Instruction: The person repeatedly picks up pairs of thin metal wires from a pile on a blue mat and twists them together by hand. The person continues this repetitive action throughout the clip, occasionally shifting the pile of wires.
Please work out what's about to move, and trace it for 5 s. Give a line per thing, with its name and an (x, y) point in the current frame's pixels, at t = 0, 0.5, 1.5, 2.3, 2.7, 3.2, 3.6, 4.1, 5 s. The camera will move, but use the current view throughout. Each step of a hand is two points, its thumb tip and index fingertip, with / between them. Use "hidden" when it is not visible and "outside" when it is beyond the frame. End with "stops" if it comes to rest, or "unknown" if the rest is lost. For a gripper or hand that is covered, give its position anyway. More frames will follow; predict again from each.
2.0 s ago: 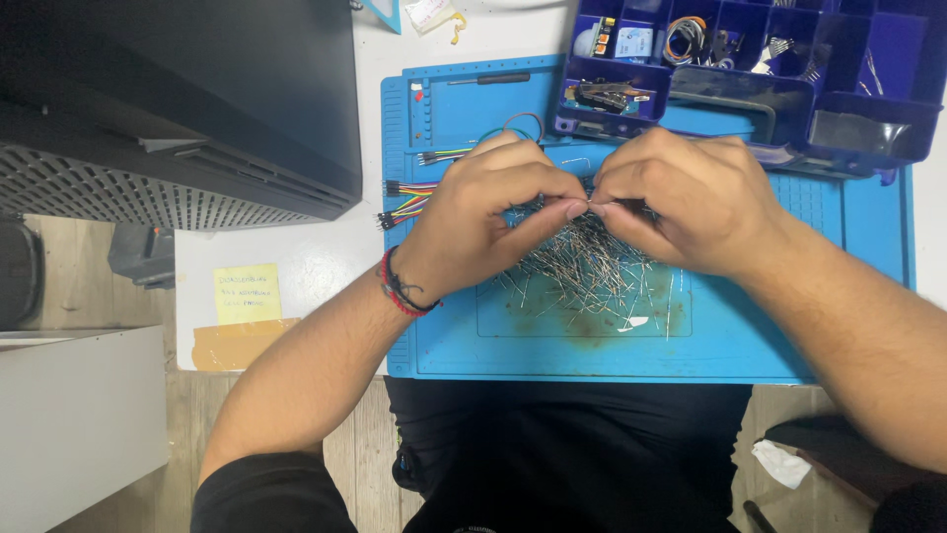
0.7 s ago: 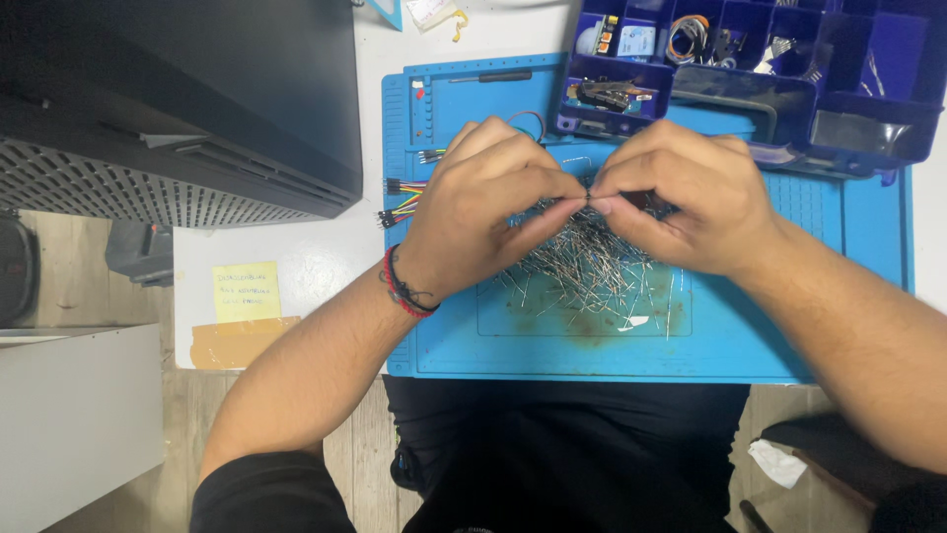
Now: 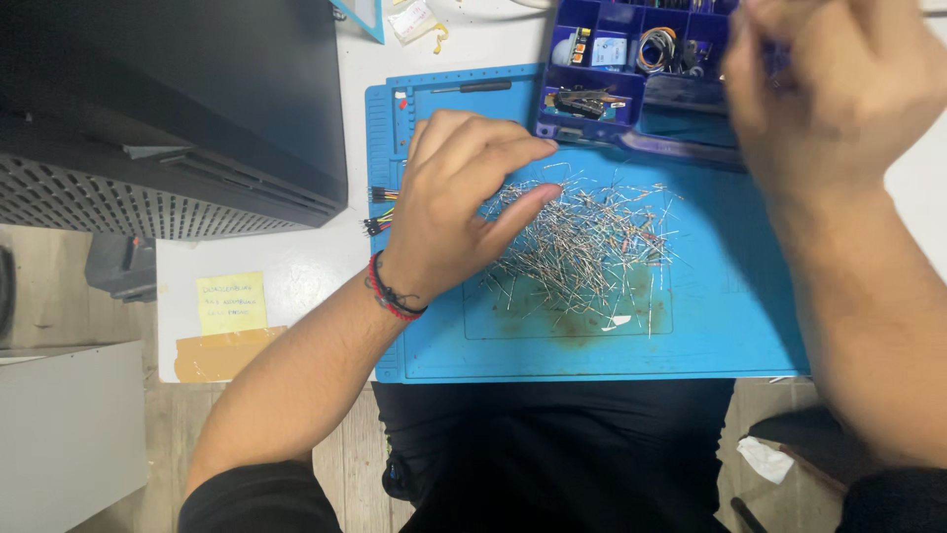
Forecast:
thin metal wire (resistor): hidden hidden (561, 219) (561, 199) (562, 195) (566, 194) (564, 205) (565, 216) (565, 205)
left hand: (558, 189)/(549, 150) (491, 185)/(540, 161) (545, 212)/(540, 216) (566, 211)/(549, 196) (558, 202)/(561, 158) (554, 195)/(555, 185) (558, 206)/(562, 199) (556, 205)/(553, 201) (549, 190)/(550, 196)
right hand: (752, 5)/(766, 36) outside/(820, 17) (564, 233)/(571, 189) (570, 198)/(576, 190) (572, 201)/(576, 178) (571, 207)/(588, 170) (565, 213)/(579, 196) (551, 231)/(575, 200) (575, 204)/(585, 202)

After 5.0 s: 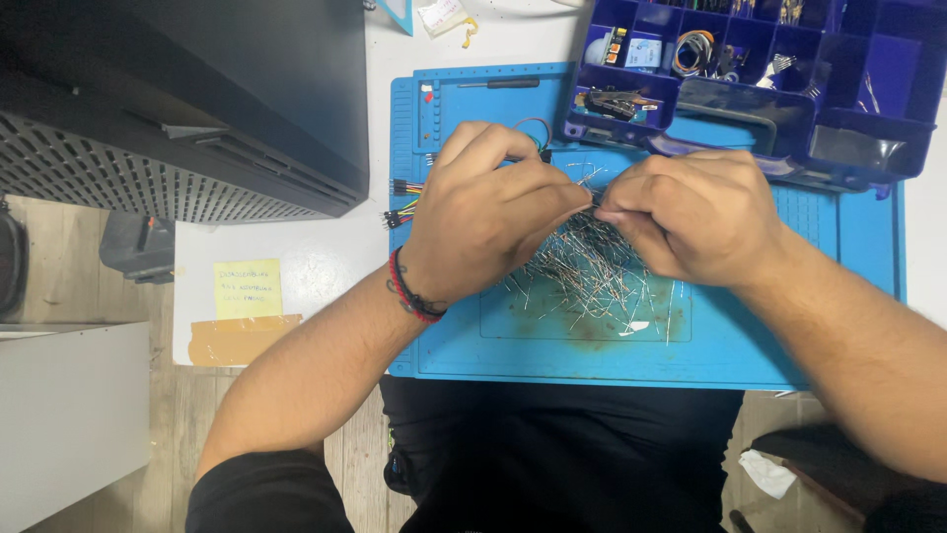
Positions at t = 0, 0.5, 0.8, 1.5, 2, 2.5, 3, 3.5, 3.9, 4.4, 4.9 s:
left hand: (581, 190)/(581, 196) (594, 209)/(592, 199) (594, 209)/(594, 200) (595, 216)/(593, 216) (593, 218)/(594, 203) (595, 223)/(599, 211) (596, 217)/(600, 192) (585, 200)/(596, 196) (590, 207)/(595, 201) (586, 203)/(594, 202) (594, 211)/(592, 208)
right hand: (604, 205)/(614, 204) (621, 216)/(637, 194) (610, 195)/(618, 173) (622, 190)/(607, 171) (573, 236)/(613, 192) (609, 210)/(616, 201) (612, 199)/(621, 196) (608, 218)/(614, 200) (613, 211)/(617, 197) (610, 196)/(608, 192) (607, 195)/(605, 169)

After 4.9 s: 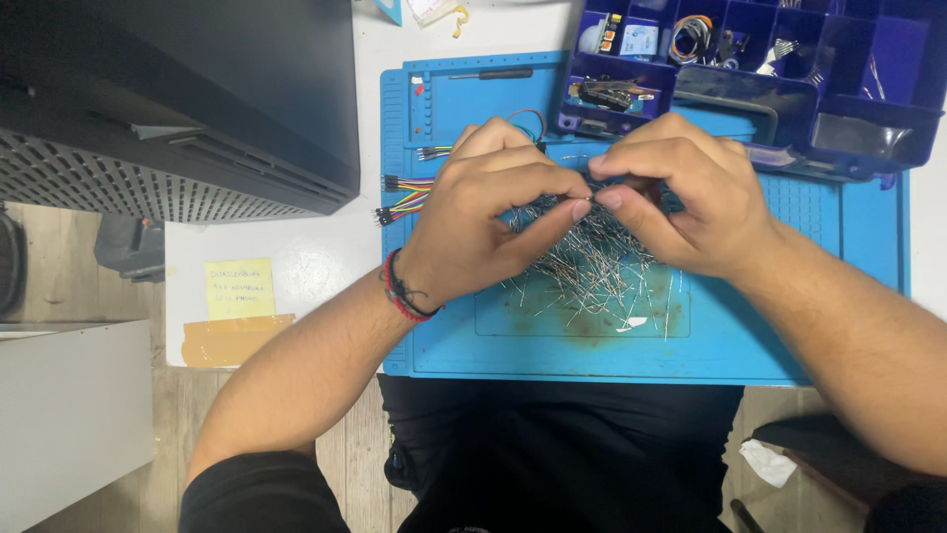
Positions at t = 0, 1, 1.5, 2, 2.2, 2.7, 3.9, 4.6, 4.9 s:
thin metal wire (resistor): hidden hidden hidden (581, 203) (592, 202) (593, 192) (595, 210) stops
left hand: (588, 208)/(586, 205) (548, 192)/(549, 173) (548, 225)/(568, 198) (565, 197)/(566, 204) (577, 199)/(573, 205) (578, 199)/(580, 197) (586, 207)/(589, 206) (589, 210)/(595, 201) (586, 216)/(593, 210)
right hand: (602, 191)/(600, 164) (676, 40)/outside (634, 147)/(635, 116) (587, 231)/(594, 181) (592, 209)/(600, 199) (604, 195)/(614, 189) (599, 214)/(612, 213) (597, 214)/(610, 210) (601, 228)/(606, 207)

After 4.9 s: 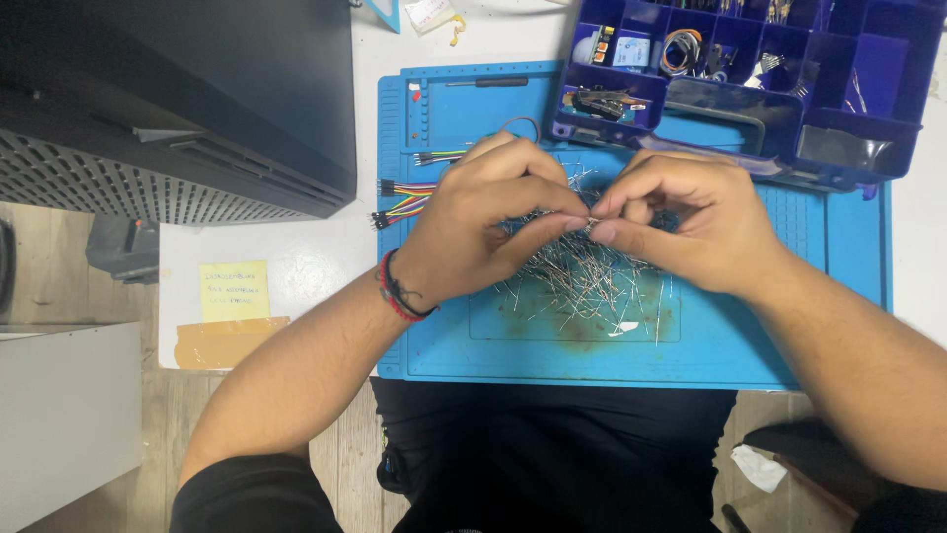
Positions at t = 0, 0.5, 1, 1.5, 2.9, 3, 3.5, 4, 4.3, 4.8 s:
thin metal wire (resistor): (590, 221) (591, 236) (592, 218) (593, 213) (591, 214) (592, 214) (632, 183) (682, 133) hidden hidden
left hand: (579, 222)/(585, 216) (588, 244)/(596, 238) (583, 215)/(584, 221) (579, 208)/(575, 209) (579, 212)/(575, 216) (581, 211)/(576, 216) (577, 205)/(575, 211) (579, 204)/(574, 184) (568, 195)/(562, 192) (540, 217)/(541, 191)
right hand: (594, 234)/(599, 213) (595, 245)/(595, 233) (581, 234)/(604, 210) (604, 208)/(611, 212) (598, 213)/(603, 211) (599, 210)/(605, 211) (640, 195)/(642, 169) (690, 129)/(692, 140) outside (688, 86)/(713, 29)

